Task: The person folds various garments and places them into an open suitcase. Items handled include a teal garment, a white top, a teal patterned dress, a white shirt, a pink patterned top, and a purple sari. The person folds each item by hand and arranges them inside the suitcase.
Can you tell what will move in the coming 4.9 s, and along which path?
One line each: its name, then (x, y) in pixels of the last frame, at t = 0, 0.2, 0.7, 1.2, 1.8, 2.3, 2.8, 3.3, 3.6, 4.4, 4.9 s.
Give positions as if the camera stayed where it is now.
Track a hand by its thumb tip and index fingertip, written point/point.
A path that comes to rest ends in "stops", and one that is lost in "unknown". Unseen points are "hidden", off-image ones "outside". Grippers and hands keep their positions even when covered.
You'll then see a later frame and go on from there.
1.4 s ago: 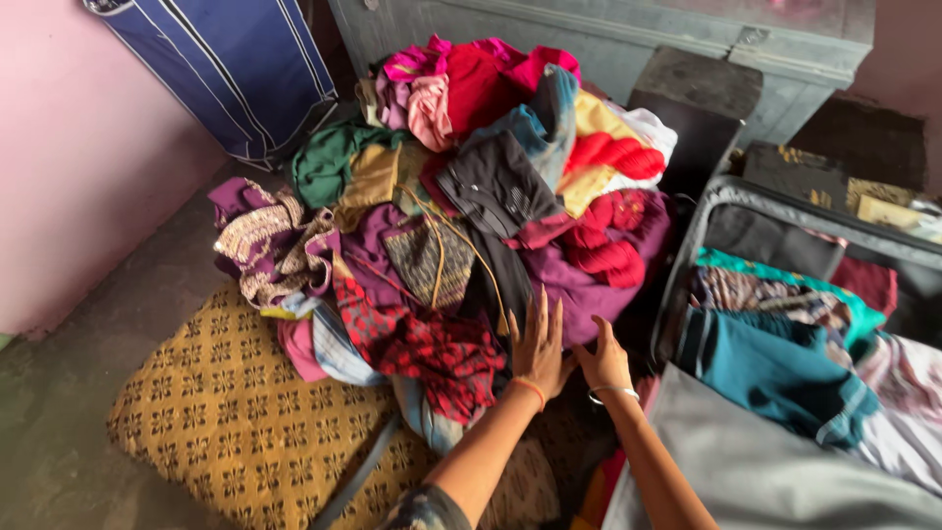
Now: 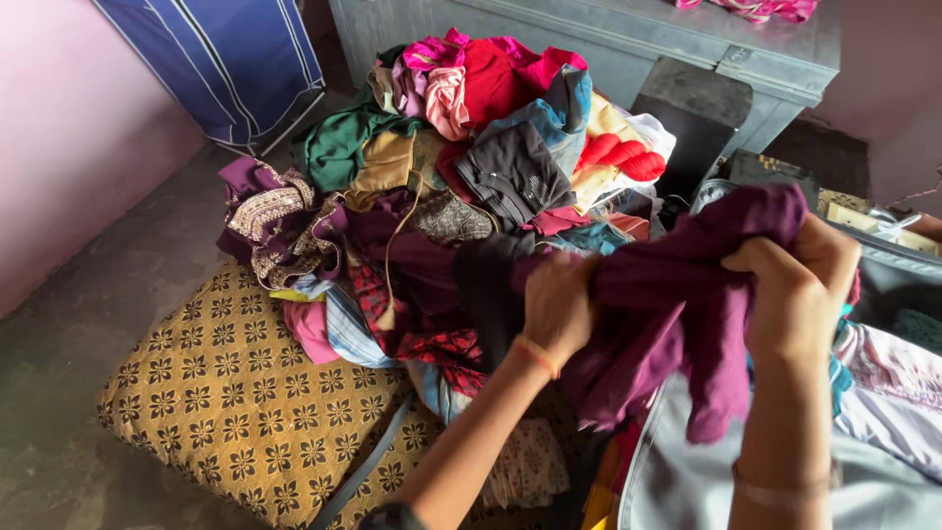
purple garment with patterned trim: (662, 302) (636, 422) (562, 449) (689, 431) (660, 438) (614, 442) (750, 473) outside (874, 451) (758, 488) (711, 483)
left hand: (596, 297)/(604, 267) (607, 430)/(598, 418) outside (547, 418)/(555, 394) (676, 489)/(685, 476) outside/(633, 523) (636, 339)/(654, 330) outside (726, 370)/(734, 286) outside/(766, 488) (661, 512)/(650, 479)
right hand: (748, 264)/(733, 255) (686, 365)/(691, 365) (621, 463)/(619, 438) (798, 519)/(807, 486) (728, 517)/(793, 452) (664, 480)/(670, 433) outside outside outside outside outside

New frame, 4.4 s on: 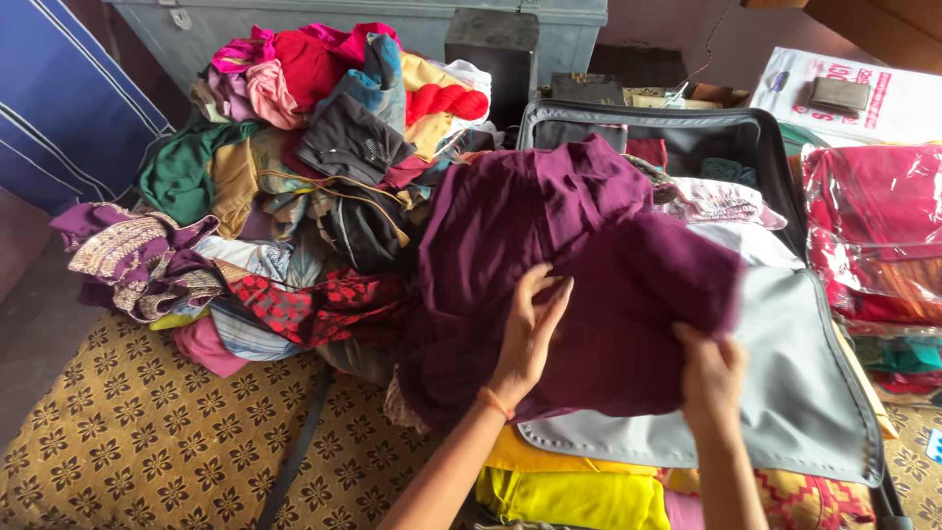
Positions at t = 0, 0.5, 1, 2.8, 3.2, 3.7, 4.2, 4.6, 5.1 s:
purple garment with patterned trim: (567, 287) (551, 307) (541, 312) (635, 364) (636, 364) (652, 385) (642, 353) (639, 357) (632, 350)
left hand: (557, 294)/(542, 269) (506, 335)/(506, 323) (524, 328)/(514, 286) (537, 372)/(536, 348) (536, 375)/(539, 365) (575, 371)/(559, 332) (607, 393)/(610, 370) (600, 393)/(605, 363) (604, 369)/(594, 326)
right hand: (673, 338)/(671, 340) (644, 357)/(662, 337) (627, 379)/(627, 356) (800, 385)/(868, 360) (683, 329)/(684, 324) (848, 376)/(873, 396) (602, 398)/(603, 361) (717, 354)/(770, 330) (829, 353)/(916, 352)

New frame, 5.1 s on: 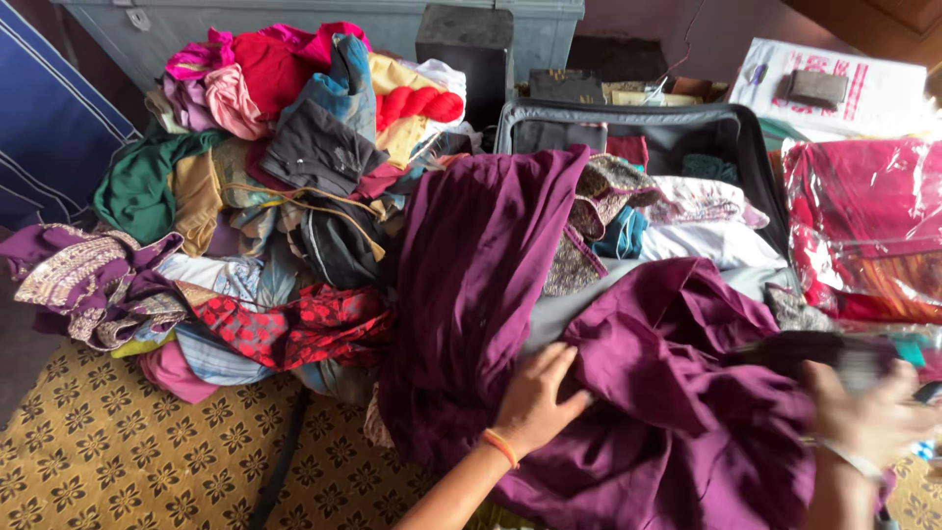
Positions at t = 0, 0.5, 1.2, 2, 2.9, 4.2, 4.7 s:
purple garment with patterned trim: (611, 368) (587, 330) (593, 358) (645, 402) (606, 355) (601, 380) (595, 392)
left hand: (581, 392)/(570, 348) (467, 254)/(467, 266) (556, 345)/(554, 332) (609, 355)/(603, 337) (553, 291)/(534, 258) (431, 224)/(449, 222) (577, 337)/(571, 332)
right hand: (809, 366)/(895, 364) (706, 368)/(720, 352) (624, 352)/(631, 328) (859, 381)/(907, 323) (770, 466)/(808, 492) (657, 512)/(663, 460) (650, 387)/(649, 385)

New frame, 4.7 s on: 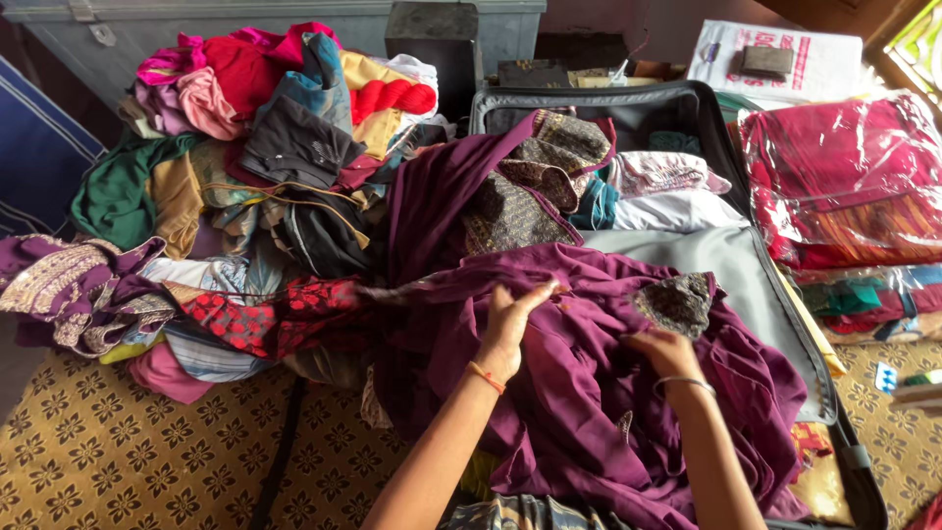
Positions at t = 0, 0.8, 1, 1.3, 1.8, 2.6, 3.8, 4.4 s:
purple garment with patterned trim: (574, 339) (556, 332) (550, 331) (551, 328) (569, 334) (560, 330) (560, 331) (551, 322)
left hand: (550, 281)/(545, 279) (525, 254)/(524, 273) (522, 196)/(534, 200) (521, 196)/(535, 211) (469, 332)/(490, 298) (460, 294)/(502, 270) (539, 389)/(542, 394) (601, 421)/(547, 364)
right hand: (626, 333)/(626, 333) (629, 340)/(655, 310) (515, 413)/(563, 324) (595, 344)/(596, 311) (742, 273)/(714, 269) (694, 374)/(729, 365) (640, 321)/(594, 330) (560, 365)/(560, 317)

